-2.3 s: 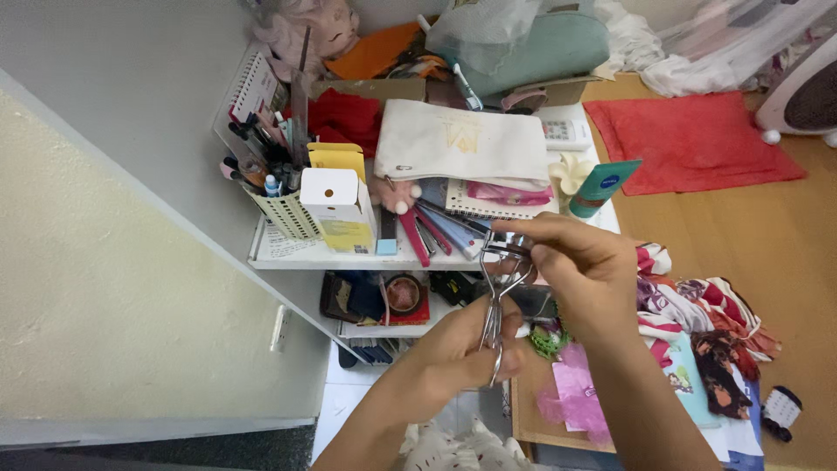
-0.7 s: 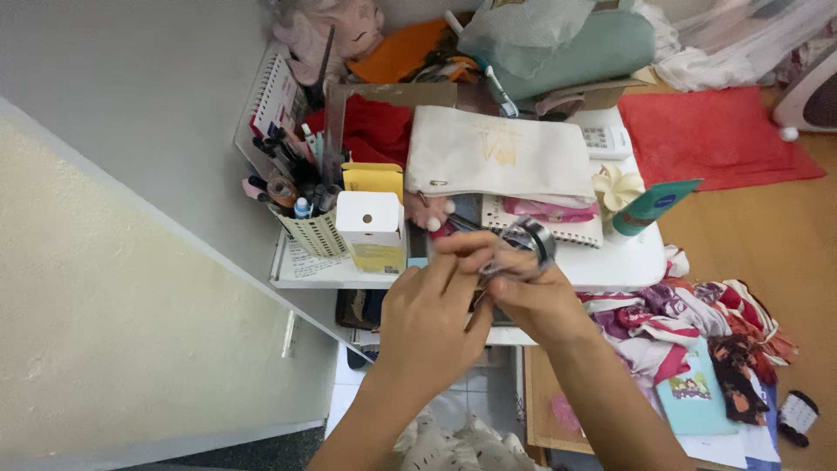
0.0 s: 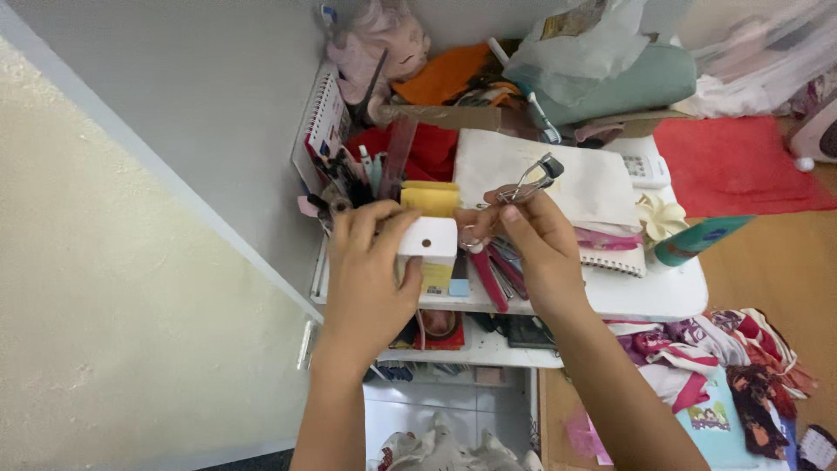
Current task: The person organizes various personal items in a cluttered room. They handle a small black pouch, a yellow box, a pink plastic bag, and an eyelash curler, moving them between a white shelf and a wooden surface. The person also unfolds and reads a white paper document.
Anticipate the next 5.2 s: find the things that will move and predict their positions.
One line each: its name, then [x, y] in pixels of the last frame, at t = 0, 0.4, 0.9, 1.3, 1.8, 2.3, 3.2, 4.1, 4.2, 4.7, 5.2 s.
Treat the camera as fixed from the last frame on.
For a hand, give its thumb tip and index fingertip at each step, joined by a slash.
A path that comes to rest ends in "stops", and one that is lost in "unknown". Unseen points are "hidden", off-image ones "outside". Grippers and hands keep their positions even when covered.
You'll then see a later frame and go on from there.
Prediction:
silver eyelash curler: [521, 191] [504, 208] [495, 202] [478, 192] [477, 209] [455, 226] [436, 235] hidden hidden hidden hidden
white and yellow window box: [426, 246] [420, 253] [435, 260] [434, 250] [433, 247] [434, 243] [439, 240] [549, 294] [558, 300] [586, 335] [588, 350]
left hand: [414, 261]/[415, 215] [393, 273]/[393, 265] [395, 296]/[413, 265] [393, 295]/[420, 257] [407, 291]/[426, 245] [412, 288]/[428, 245] [422, 292]/[427, 257] [524, 284]/[453, 194] [541, 284]/[510, 205] [566, 297]/[548, 272] [579, 309]/[571, 299]
right hand: [510, 211]/[491, 202] [495, 222]/[481, 219] [484, 220]/[481, 213] [469, 209]/[461, 199] [445, 209]/[454, 199] [435, 236]/[450, 190] [466, 242]/[482, 177] [564, 270]/[580, 224] [584, 268]/[596, 245] [631, 307]/[616, 290] [651, 311]/[620, 318]

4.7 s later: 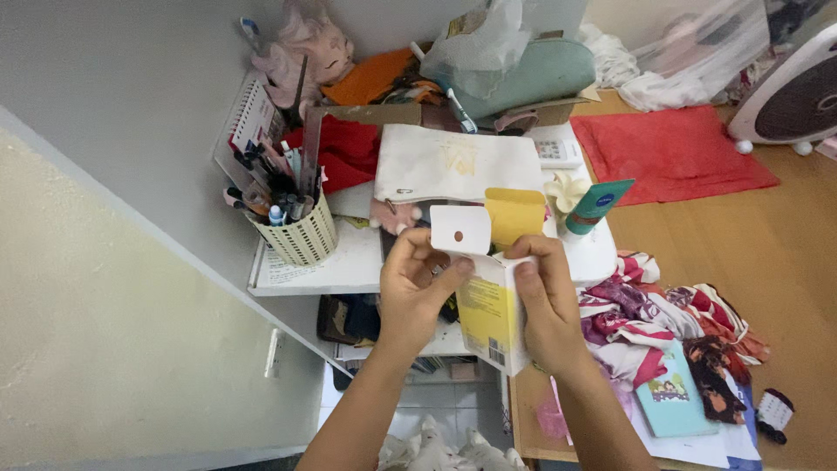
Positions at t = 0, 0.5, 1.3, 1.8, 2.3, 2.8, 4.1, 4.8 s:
silver eyelash curler: hidden hidden hidden hidden hidden hidden [519, 327] [573, 343]
white and yellow window box: [494, 298] [499, 313] [466, 307] [475, 320] [480, 331] [497, 342] [509, 327] [569, 340]
left hand: [469, 264]/[453, 243] [478, 272]/[475, 266] [430, 232]/[452, 229] [471, 228]/[498, 228] [480, 232]/[507, 240] [487, 240]/[515, 249] [486, 295]/[546, 291] [539, 300]/[577, 308]
right hand: [525, 267]/[514, 255] [548, 271]/[526, 281] [482, 265]/[472, 226] [484, 267]/[478, 254] [490, 309]/[482, 264] [513, 286]/[510, 277] [559, 290]/[535, 262] [601, 308]/[588, 292]

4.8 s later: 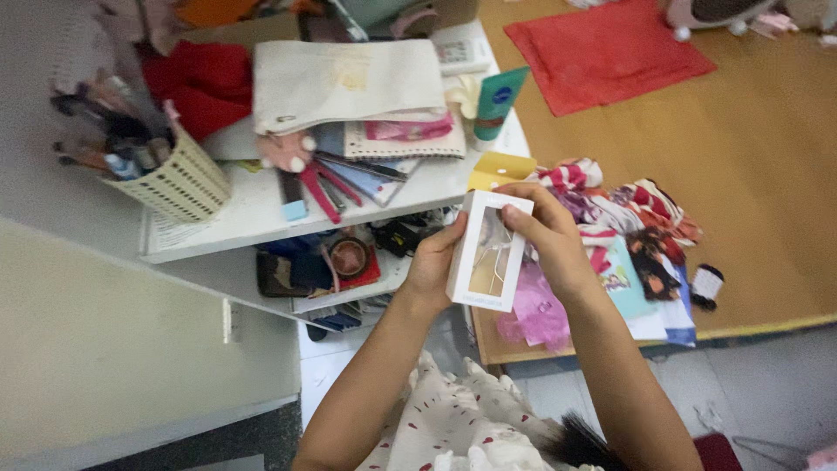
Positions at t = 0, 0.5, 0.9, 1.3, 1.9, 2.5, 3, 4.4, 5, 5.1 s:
silver eyelash curler: [493, 251] [529, 260] [568, 327] [706, 452] outside outside outside outside outside outside
white and yellow window box: [489, 249] [527, 258] [568, 327] [701, 450] outside outside outside outside outside outside
left hand: [459, 215]/[497, 216] [509, 230]/[509, 183] [557, 307]/[592, 272] [697, 420]/[727, 385] outside outside outside outside outside outside
right hand: [511, 211]/[502, 198] [576, 219]/[555, 215] [662, 329]/[626, 288] [745, 464]/[784, 427] outside outside outside outside outside outside

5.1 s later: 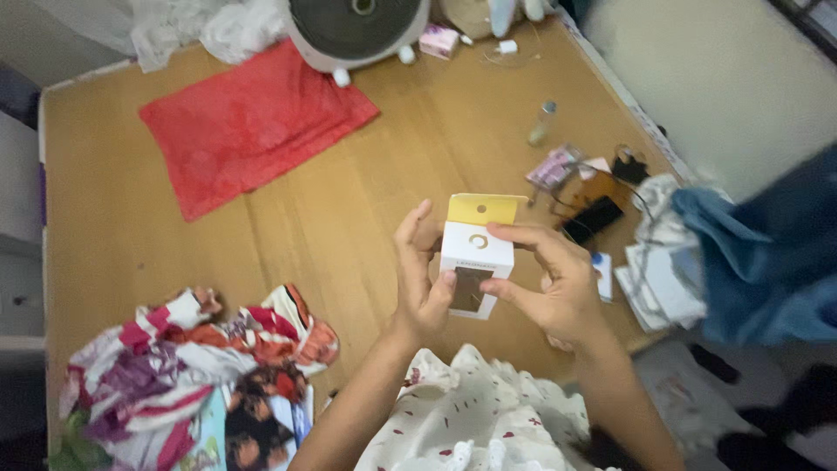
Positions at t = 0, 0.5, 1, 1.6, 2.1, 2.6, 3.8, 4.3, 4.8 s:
silver eyelash curler: [444, 273] [358, 181] hidden hidden hidden hidden hidden hidden hidden
white and yellow window box: [475, 262] [359, 176] [370, 126] [396, 129] [381, 124] [387, 121] [391, 125] [400, 126] [405, 122]
left hand: [454, 269]/[421, 205] [350, 173]/[335, 134] [374, 155]/[339, 119] [385, 153]/[362, 117] [407, 153]/[347, 87] [412, 155]/[368, 81] [414, 154]/[373, 92] [422, 153]/[384, 93] [426, 151]/[383, 84]
right hand: [487, 289]/[497, 231] [382, 139]/[389, 94] [376, 97]/[359, 65] [395, 105]/[384, 98] [382, 109]/[361, 80] [409, 96]/[405, 90] [406, 117]/[396, 99] [416, 106]/[419, 99] [417, 102]/[403, 75]

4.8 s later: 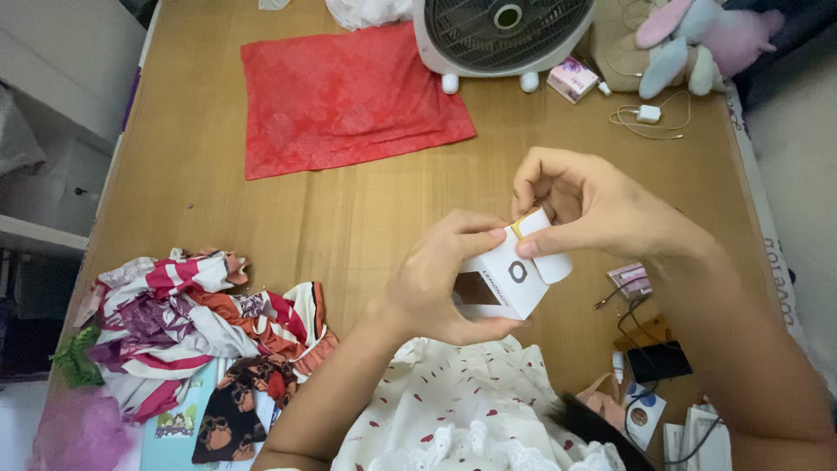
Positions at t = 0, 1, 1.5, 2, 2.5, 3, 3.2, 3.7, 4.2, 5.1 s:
white and yellow window box: [504, 276] [523, 292] [528, 292] [509, 273] [513, 265] [527, 241] [544, 223] [557, 184] [472, 170] [277, 83]
left hand: [514, 318]/[496, 235] [534, 337]/[519, 256] [539, 337]/[526, 260] [524, 310]/[503, 232] [525, 301]/[504, 225] [540, 277]/[522, 206] [560, 253]/[540, 186] [578, 215]/[548, 154] [500, 202]/[457, 140] [254, 57]/[247, 55]
right hand: [528, 250]/[526, 207] [543, 262]/[564, 249] [554, 273]/[548, 242] [549, 267]/[525, 219] [541, 257]/[518, 207] [558, 216]/[549, 209] [567, 200]/[566, 198] [573, 171]/[572, 152] [500, 153]/[501, 149] [299, 74]/[286, 65]

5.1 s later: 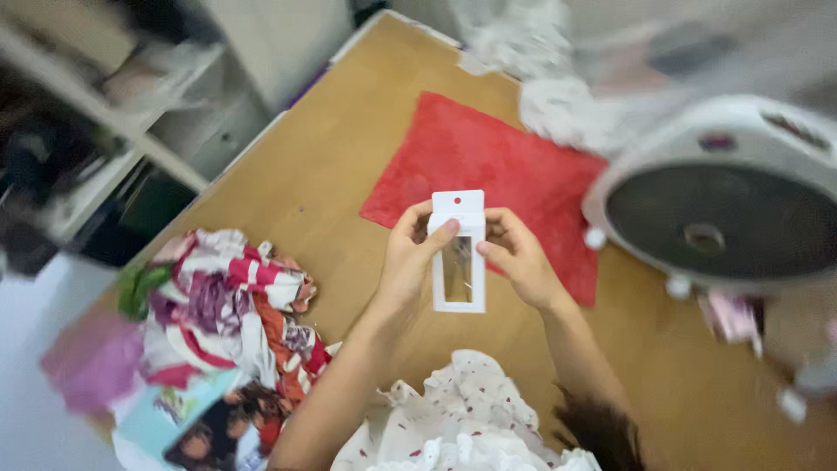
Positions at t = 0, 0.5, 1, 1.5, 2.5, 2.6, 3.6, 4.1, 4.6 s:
silver eyelash curler: [458, 264] [440, 201] [295, 91] [207, 50] [229, 90] [212, 88] hidden hidden hidden
white and yellow window box: [458, 256] [439, 197] [291, 88] [200, 45] [230, 92] [212, 90] [187, 87] stops
long beige paper roll: hidden hidden [33, 6] [33, 6] [33, 6] [33, 6] [33, 6] outside outside
left hand: [453, 224]/[444, 204] [421, 173]/[388, 149] [253, 63]/[247, 54] [179, 39]/[172, 19] [224, 125]/[223, 127] [218, 129]/[217, 131] [63, 9]/[20, 19] outside outside
right hand: [480, 249]/[473, 226] [457, 181]/[442, 149] [297, 68]/[290, 45] [215, 28]/[210, 10] [231, 77]/[234, 89] [210, 75]/[215, 84] [119, 45]/[120, 1] [29, 12]/outside outside

